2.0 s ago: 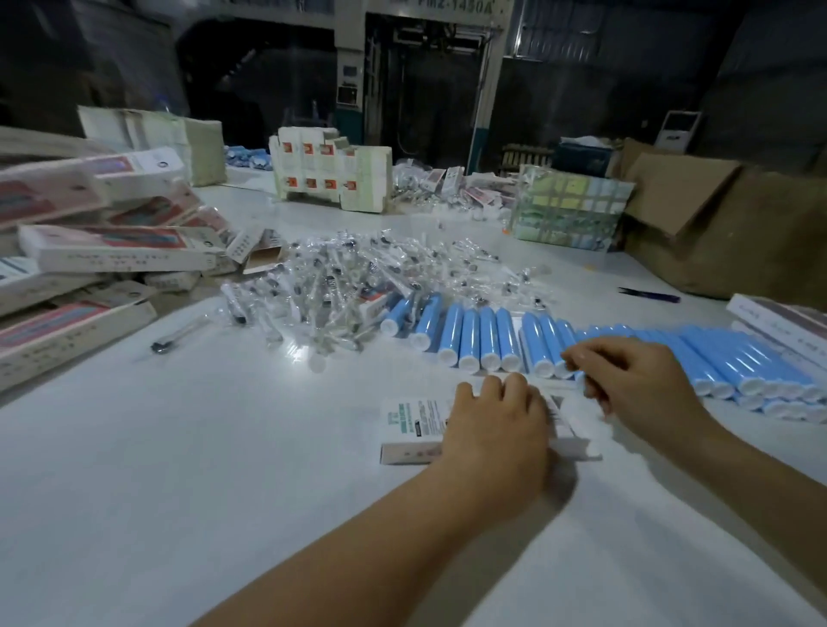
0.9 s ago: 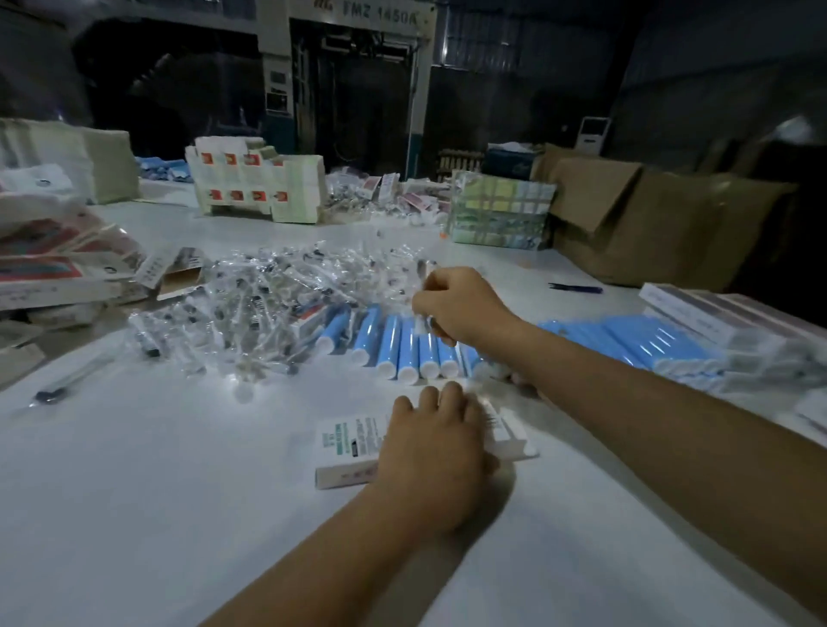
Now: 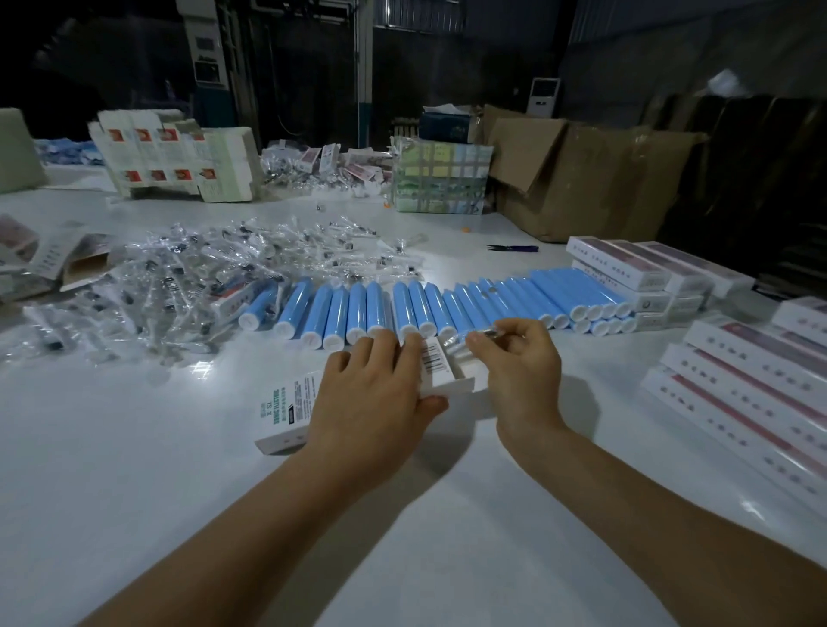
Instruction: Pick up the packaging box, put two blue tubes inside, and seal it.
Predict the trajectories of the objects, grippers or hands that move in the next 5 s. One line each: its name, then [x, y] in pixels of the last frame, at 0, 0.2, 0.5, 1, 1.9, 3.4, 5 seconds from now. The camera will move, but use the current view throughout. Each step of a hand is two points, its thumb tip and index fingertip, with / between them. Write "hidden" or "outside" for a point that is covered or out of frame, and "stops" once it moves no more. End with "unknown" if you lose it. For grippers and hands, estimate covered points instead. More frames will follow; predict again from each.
white toothbrush box: [355, 394] [349, 392] [334, 384] [330, 383] [343, 403] [363, 393] [351, 402]
left hand: [447, 388]/[415, 323] [442, 387]/[406, 330] [416, 374]/[378, 322] [412, 365]/[375, 309] [442, 389]/[404, 327] [446, 392]/[408, 337] [426, 387]/[409, 317]
right hand: [465, 333]/[492, 322] [459, 324]/[443, 334] [502, 325]/[473, 323] [448, 355]/[442, 327] [436, 355]/[420, 360] [453, 349]/[425, 345] [421, 369]/[415, 338]

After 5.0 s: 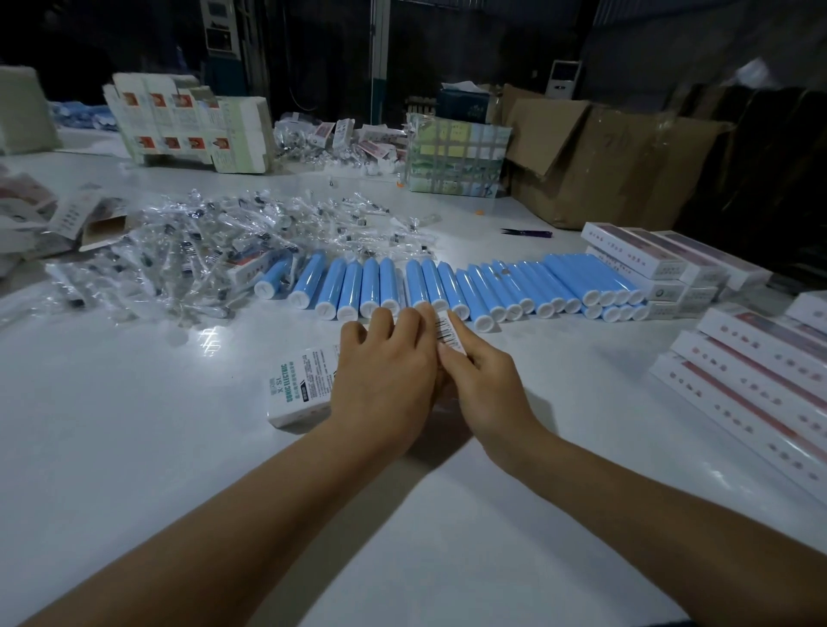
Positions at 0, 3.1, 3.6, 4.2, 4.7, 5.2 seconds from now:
white toothbrush box: hidden outside outside [86, 220] [392, 380] [387, 376]

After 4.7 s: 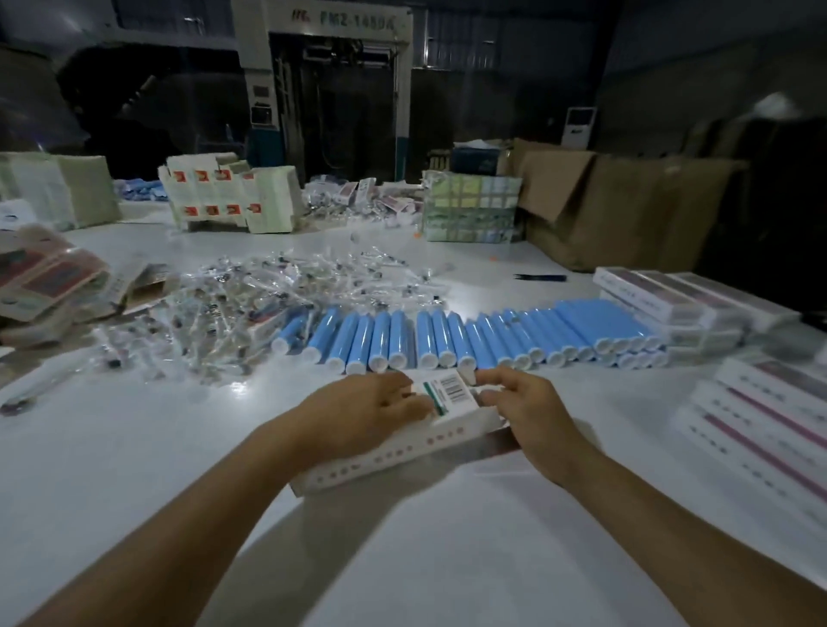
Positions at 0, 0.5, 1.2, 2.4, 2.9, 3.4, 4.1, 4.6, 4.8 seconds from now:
white toothbrush box: [394, 437] [389, 433] [402, 435] [392, 429] [388, 431] [384, 433] [393, 421] [382, 407] [381, 406]
blue tube with white cap: [425, 339] [425, 339] [415, 305] hidden hidden hidden hidden hidden hidden
plastic-wrapped brush head: hidden hidden hidden hidden [217, 367] [315, 345] [491, 380] hidden hidden
left hand: [436, 401]/[422, 400] [449, 434]/[427, 376] [445, 436]/[436, 385] [424, 426]/[408, 382] unknown
right hand: [480, 393]/[464, 381] [495, 347]/[481, 347] [415, 314]/[424, 275] [418, 320]/[404, 338] [235, 360]/[240, 368] [344, 326]/[345, 338] [500, 388]/[492, 381] [519, 378]/[504, 366] [494, 394]/[482, 373]

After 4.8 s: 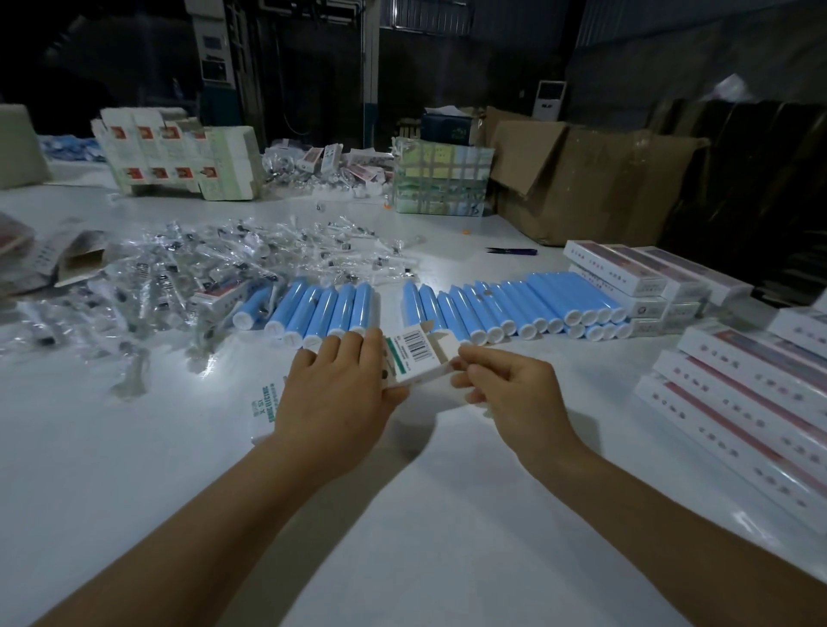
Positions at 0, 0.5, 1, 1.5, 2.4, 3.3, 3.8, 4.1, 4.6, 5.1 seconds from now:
white toothbrush box: [351, 381] [356, 391] [366, 400] [364, 393] [382, 399] [378, 402] [381, 406] [380, 405] [377, 398] [364, 398]
left hand: [408, 376]/[380, 322] [422, 388]/[392, 331] [432, 394]/[401, 334] [430, 385]/[396, 328] [452, 396]/[416, 335] [445, 399]/[410, 335] [429, 427]/[397, 369] [429, 427]/[397, 367] [447, 417]/[408, 353] [437, 385]/[399, 326]
right hand: [468, 366]/[456, 346] [448, 363]/[444, 325] [442, 358]/[437, 358] [480, 333]/[507, 308] [458, 359]/[450, 336] [468, 357]/[445, 352] [471, 361]/[445, 348] [472, 354]/[445, 342] [469, 352]/[450, 332] [466, 363]/[464, 383]

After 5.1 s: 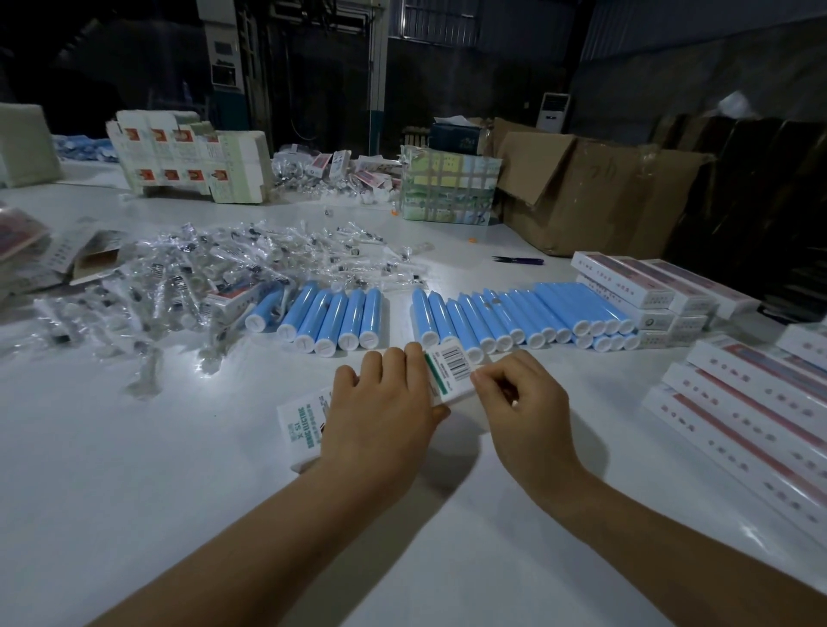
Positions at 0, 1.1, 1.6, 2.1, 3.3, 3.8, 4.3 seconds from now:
white toothbrush box: [377, 403] [378, 374] [692, 231] outside hidden hidden hidden
left hand: [450, 392]/[414, 332] [340, 317]/[371, 332] unknown
right hand: [479, 371]/[477, 390] [400, 419]/[402, 349] [766, 274]/[753, 223] outside unknown

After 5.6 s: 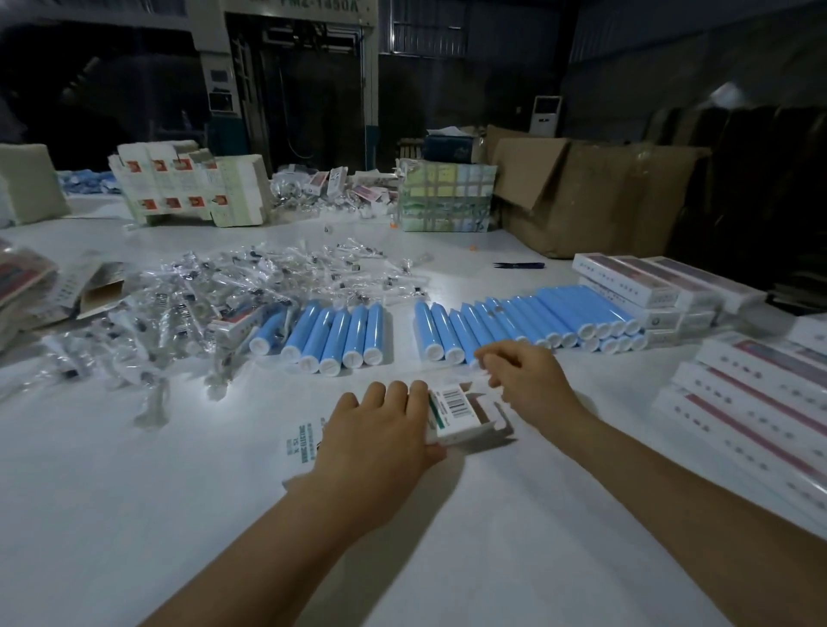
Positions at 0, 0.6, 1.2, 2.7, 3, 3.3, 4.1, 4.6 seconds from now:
white toothbrush box: [385, 433] [393, 437] [382, 425] hidden [375, 423] [367, 411] stops
blue tube with white cap: [426, 331] [410, 339] [541, 345] hidden hidden hidden hidden hidden
plastic-wrapped brush head: [154, 402] [154, 402] [154, 402] [135, 411] [315, 301] [493, 360] hidden hidden
right hand: [486, 355]/[472, 356] [412, 340]/[407, 328] [540, 334]/[605, 281] [133, 424]/[118, 426] [311, 273]/[305, 261] [524, 343]/[528, 344] [503, 354]/[485, 362] [461, 373]/[447, 364]

